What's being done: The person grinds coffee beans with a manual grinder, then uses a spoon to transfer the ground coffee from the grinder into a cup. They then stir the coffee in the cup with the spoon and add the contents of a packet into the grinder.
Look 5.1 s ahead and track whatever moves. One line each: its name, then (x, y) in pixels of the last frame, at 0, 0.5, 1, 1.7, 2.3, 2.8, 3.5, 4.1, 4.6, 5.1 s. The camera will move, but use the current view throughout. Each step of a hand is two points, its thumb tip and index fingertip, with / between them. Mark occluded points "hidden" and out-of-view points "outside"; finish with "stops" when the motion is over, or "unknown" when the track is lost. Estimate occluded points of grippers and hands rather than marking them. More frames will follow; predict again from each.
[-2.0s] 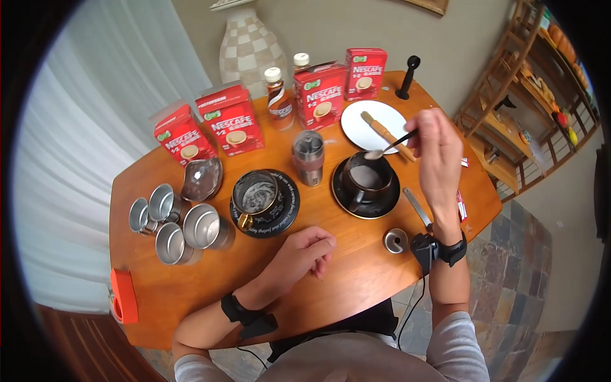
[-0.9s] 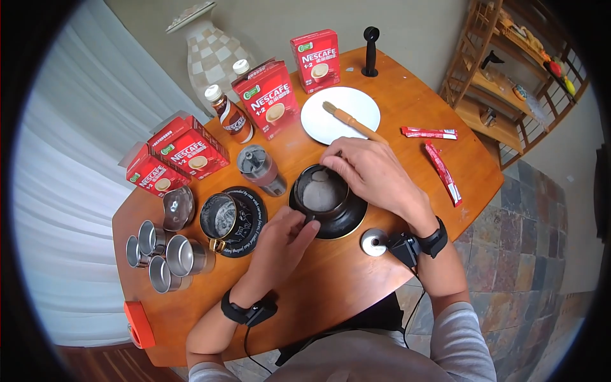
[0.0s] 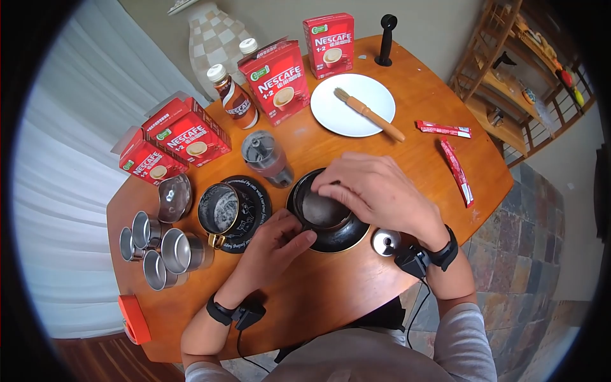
small metal spoon with black handle: hidden hidden (337, 184) (317, 203) (338, 177) (338, 178) (340, 175) (334, 188) stops
right hand: (327, 195)/(325, 190) (329, 196)/(328, 191) (330, 187)/(332, 183) (326, 189)/(330, 187) (328, 184)/(332, 179) (326, 185)/(332, 181) (327, 181)/(334, 175) stops

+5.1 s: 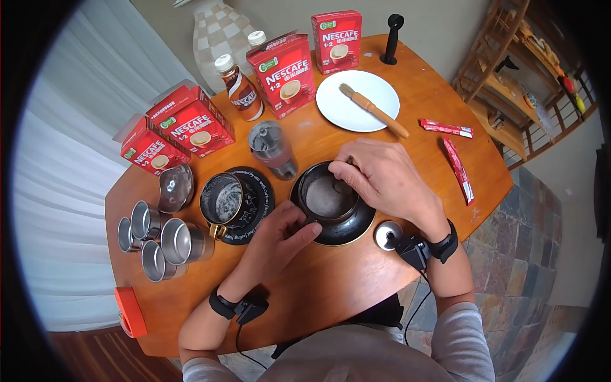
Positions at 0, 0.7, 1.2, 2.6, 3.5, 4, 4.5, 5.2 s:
small metal spoon with black handle: (341, 181) (340, 182) (341, 181) (339, 174) (343, 169) (344, 165) (334, 187) (331, 188)
right hand: (334, 169)/(344, 168) (333, 170)/(342, 167) (332, 169)/(344, 168) (334, 163)/(344, 163) (332, 177)/(336, 174) (334, 172)/(336, 169) (333, 180)/(332, 176) (333, 172)/(338, 171)

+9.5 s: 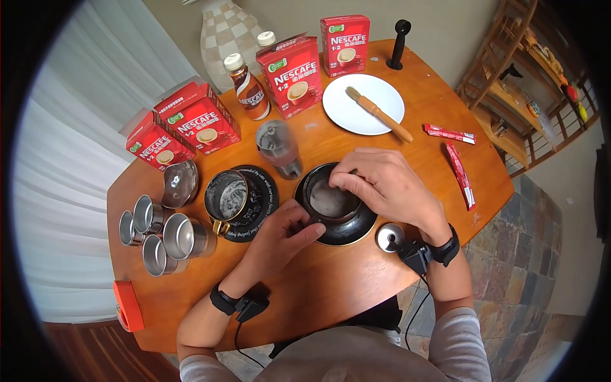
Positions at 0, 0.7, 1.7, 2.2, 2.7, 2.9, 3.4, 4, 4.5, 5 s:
small metal spoon with black handle: (339, 188) (340, 184) (335, 188) (335, 188) (335, 188) (335, 188) (335, 188) (334, 184) (332, 187) (326, 187)

